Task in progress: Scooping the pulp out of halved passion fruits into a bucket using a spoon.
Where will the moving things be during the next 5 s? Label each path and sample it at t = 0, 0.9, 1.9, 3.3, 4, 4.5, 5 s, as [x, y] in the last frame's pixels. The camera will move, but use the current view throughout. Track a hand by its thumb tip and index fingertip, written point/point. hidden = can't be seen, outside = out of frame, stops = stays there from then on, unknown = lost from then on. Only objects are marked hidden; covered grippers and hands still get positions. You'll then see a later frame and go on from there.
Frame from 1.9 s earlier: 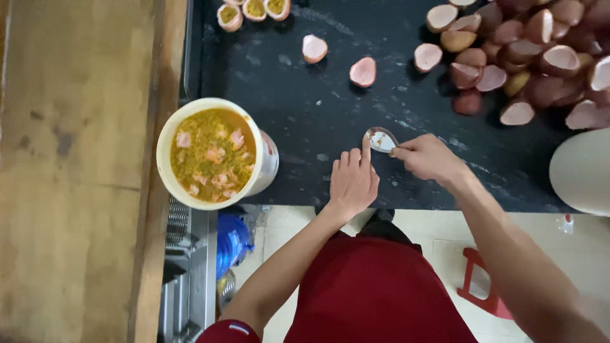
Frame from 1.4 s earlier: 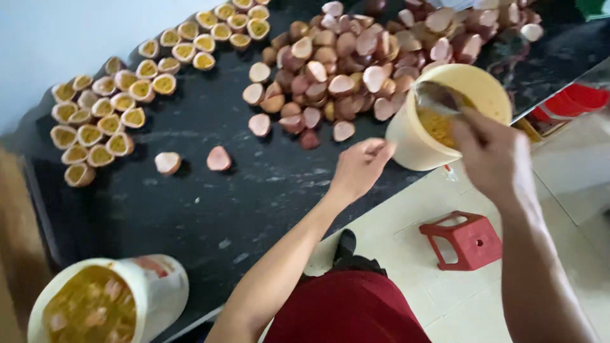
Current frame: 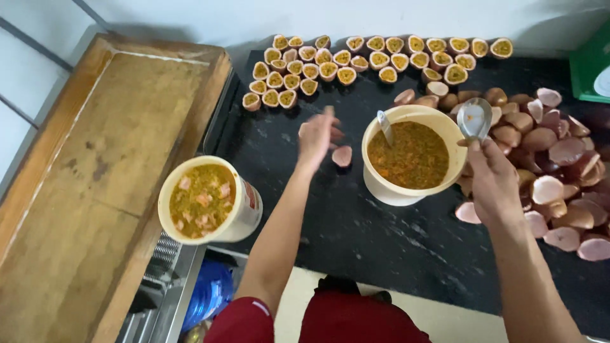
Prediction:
metal spoon: [474, 121] [419, 127] [460, 121] [434, 112] [439, 144] [442, 142] [444, 147]
plain cream bucket of pulp: [412, 154] [427, 149] stops
passion fruit half: [288, 98] [288, 103] [423, 95] [415, 122] [419, 136] [435, 125] [443, 125]
left hand: [330, 109]/[337, 123] [300, 112]/[283, 97] [403, 80]/[428, 83] [418, 90]/[436, 108] [432, 116]/[419, 137] [449, 116]/[437, 130] [452, 117]/[451, 124]
right hand: [472, 145]/[457, 145] [429, 145]/[432, 134] [465, 138]/[472, 120] [453, 128]/[458, 105] [456, 161]/[444, 137] [456, 150]/[452, 141] [457, 164]/[455, 152]

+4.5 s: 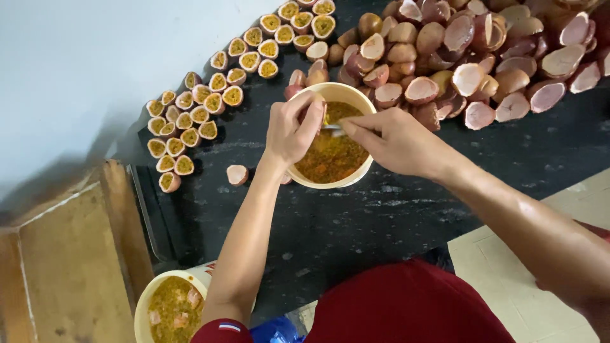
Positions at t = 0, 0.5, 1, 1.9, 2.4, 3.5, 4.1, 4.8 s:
metal spoon: [332, 128] [336, 130] [341, 139] hidden hidden [386, 91] [356, 104] [342, 104]
passion fruit half: [268, 69] [268, 69] [268, 69] hidden hidden hidden [275, 78] [254, 97]
left hand: [319, 100]/[323, 114] [321, 101]/[328, 103] [311, 103]/[318, 93] unknown
right hand: [347, 129]/[340, 119] [357, 139]/[351, 126] [370, 143]/[362, 133] [574, 29]/[588, 12] [507, 42]/[513, 32] [393, 110]/[388, 103] [363, 120]/[363, 110] [369, 114]/[368, 141]

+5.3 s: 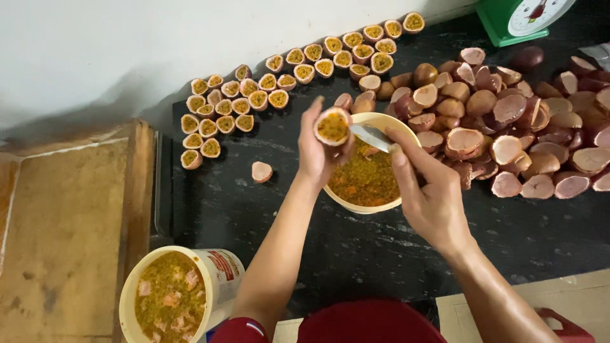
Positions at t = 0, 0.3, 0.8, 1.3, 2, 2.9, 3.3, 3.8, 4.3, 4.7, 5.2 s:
metal spoon: [372, 138] [361, 134] [362, 145] [372, 164] [385, 160] [386, 138] [374, 157] [377, 162] [364, 165] [358, 149] [362, 142]
passion fruit half: [333, 127] [345, 135] [352, 144] [360, 153] [364, 145] [367, 133] [358, 89] hidden hidden hidden hidden
passion fruit half: [191, 159] [191, 159] [191, 159] [191, 159] [191, 159] [191, 159] [191, 159] [191, 159] [178, 163] [186, 147] [298, 120]
left hand: [311, 103]/[347, 124] [330, 111]/[355, 117] [349, 118]/[366, 133] [364, 134]/[359, 152] [367, 125]/[368, 138] [380, 137]/[367, 122] [345, 74]/[356, 69] [299, 74]/[290, 66] [195, 157]/[162, 167] [197, 147]/[184, 143] [275, 104]/[317, 104]
right hand: [396, 155]/[392, 132] [379, 153]/[381, 130] [384, 157]/[379, 135] [396, 171]/[379, 146] [406, 169]/[400, 155] [377, 157]/[375, 155] [382, 174]/[381, 162] [385, 181]/[397, 175] [368, 191]/[393, 190] [374, 157]/[379, 152] [384, 157]/[385, 133]

